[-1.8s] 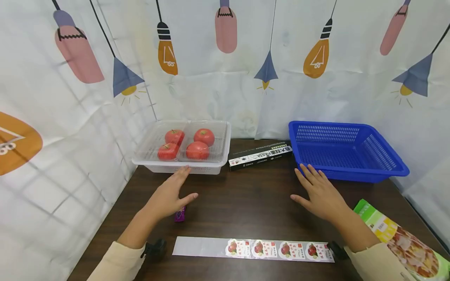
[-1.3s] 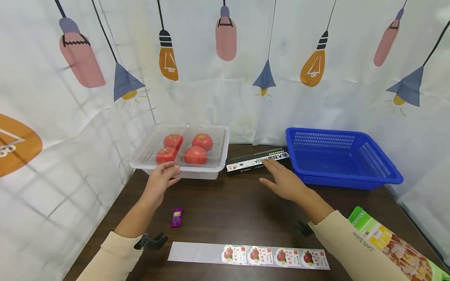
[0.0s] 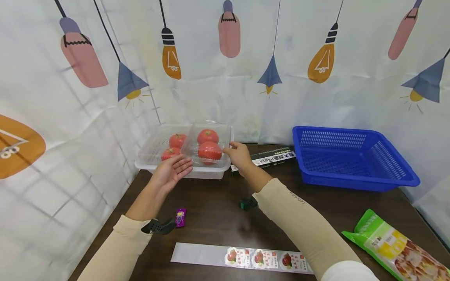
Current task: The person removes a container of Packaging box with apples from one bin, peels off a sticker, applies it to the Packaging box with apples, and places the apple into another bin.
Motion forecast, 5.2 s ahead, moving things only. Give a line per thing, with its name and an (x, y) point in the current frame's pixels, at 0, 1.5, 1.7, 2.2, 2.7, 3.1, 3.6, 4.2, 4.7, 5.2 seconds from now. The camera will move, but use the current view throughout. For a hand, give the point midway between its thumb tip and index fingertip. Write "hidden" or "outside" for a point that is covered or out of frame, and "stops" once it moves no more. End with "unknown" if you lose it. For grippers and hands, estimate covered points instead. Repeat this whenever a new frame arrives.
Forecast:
clear plastic box with two apples: (210, 144) (225, 146) (227, 149) (235, 160) (248, 179) (255, 185) (260, 193) (264, 198) stops
left hand: (175, 155) (192, 151) (191, 153) (193, 160) (203, 171) (211, 176) (220, 180) (226, 184) stops
right hand: (218, 146) (239, 144) (249, 138) (270, 134) (274, 159) (282, 169) (289, 181) (292, 188) stops

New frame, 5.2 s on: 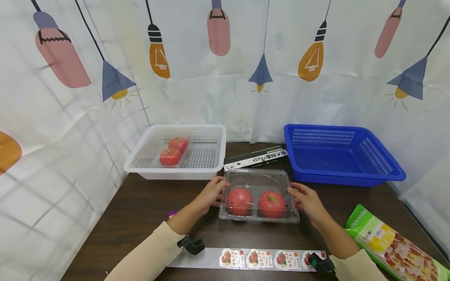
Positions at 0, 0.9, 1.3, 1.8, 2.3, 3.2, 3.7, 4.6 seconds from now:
long white sticker backing strip: (247, 259) (247, 259) (247, 259) (249, 251) (249, 250) (254, 249) (255, 251) (242, 254)
fruit label sticker: (231, 258) (231, 258) (231, 258) (231, 258) (231, 258) (239, 248) (240, 248) (239, 253)
left hand: (221, 184) (208, 191) (209, 240) (213, 248) (215, 248) (223, 244) (229, 239) (226, 237)
right hand: (284, 186) (295, 193) (299, 226) (302, 251) (301, 253) (275, 247) (233, 251) (228, 255)

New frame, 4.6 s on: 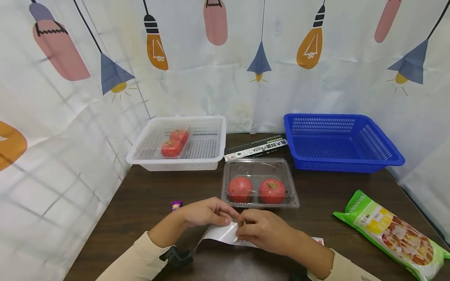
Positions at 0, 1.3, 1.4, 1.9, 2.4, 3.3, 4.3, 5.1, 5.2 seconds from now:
long white sticker backing strip: (243, 240) (248, 235) (248, 235) (252, 245) stops
fruit label sticker: (240, 237) (258, 230) (259, 229) (264, 228) (269, 218) (270, 186) (258, 179) stops
left hand: (228, 225) (218, 234) (218, 235) (218, 239) (216, 234) (218, 188) (218, 197) stops
right hand: (230, 241) (255, 233) (256, 232) (266, 224) (263, 210) (260, 182) (248, 176) stops

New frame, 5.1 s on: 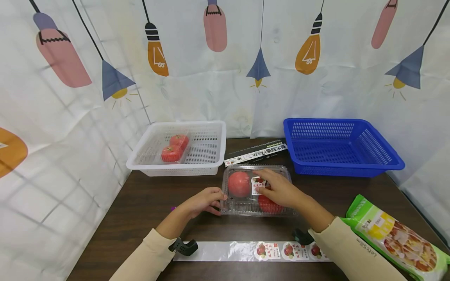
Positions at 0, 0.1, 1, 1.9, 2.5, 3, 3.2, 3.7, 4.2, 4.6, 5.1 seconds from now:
left hand: (218, 201) (218, 201) (218, 201) (218, 201) (219, 201) (219, 201) (220, 201) (219, 201) (215, 184) (216, 175) (218, 182)
right hand: (248, 182) (248, 182) (248, 185) (246, 177) (253, 174) (253, 182) (253, 184) (253, 184) (271, 203) (281, 232) (287, 216)

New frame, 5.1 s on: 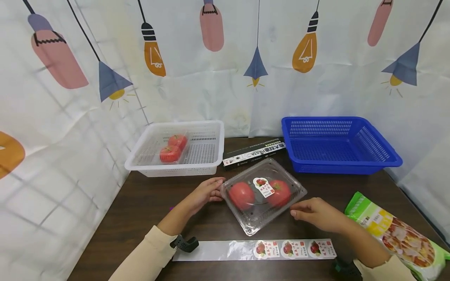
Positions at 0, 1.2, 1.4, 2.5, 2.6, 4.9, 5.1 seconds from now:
clear plastic box with two apples: (262, 195) (263, 194) (263, 194) (287, 178) (291, 176) hidden hidden
fruit label sticker: (264, 187) (263, 184) (263, 185) (287, 167) (291, 165) hidden hidden
left hand: (217, 182) (231, 199) (232, 200) (242, 180) (245, 178) (291, 158) (292, 158)
right hand: (286, 214) (276, 188) (275, 188) (300, 167) (304, 164) unknown

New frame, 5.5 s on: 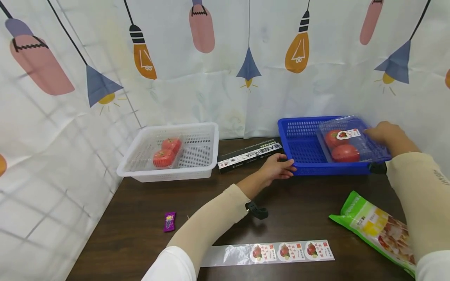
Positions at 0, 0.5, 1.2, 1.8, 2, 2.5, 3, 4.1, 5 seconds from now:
clear plastic box with two apples: (161, 151) (161, 151) (161, 151) (161, 151) (159, 151) (160, 150) (165, 150) (169, 141) (189, 155)
left hand: (286, 161) (263, 159) (205, 144) (149, 137) (142, 140) (137, 140) (139, 139) (148, 134) (147, 126)

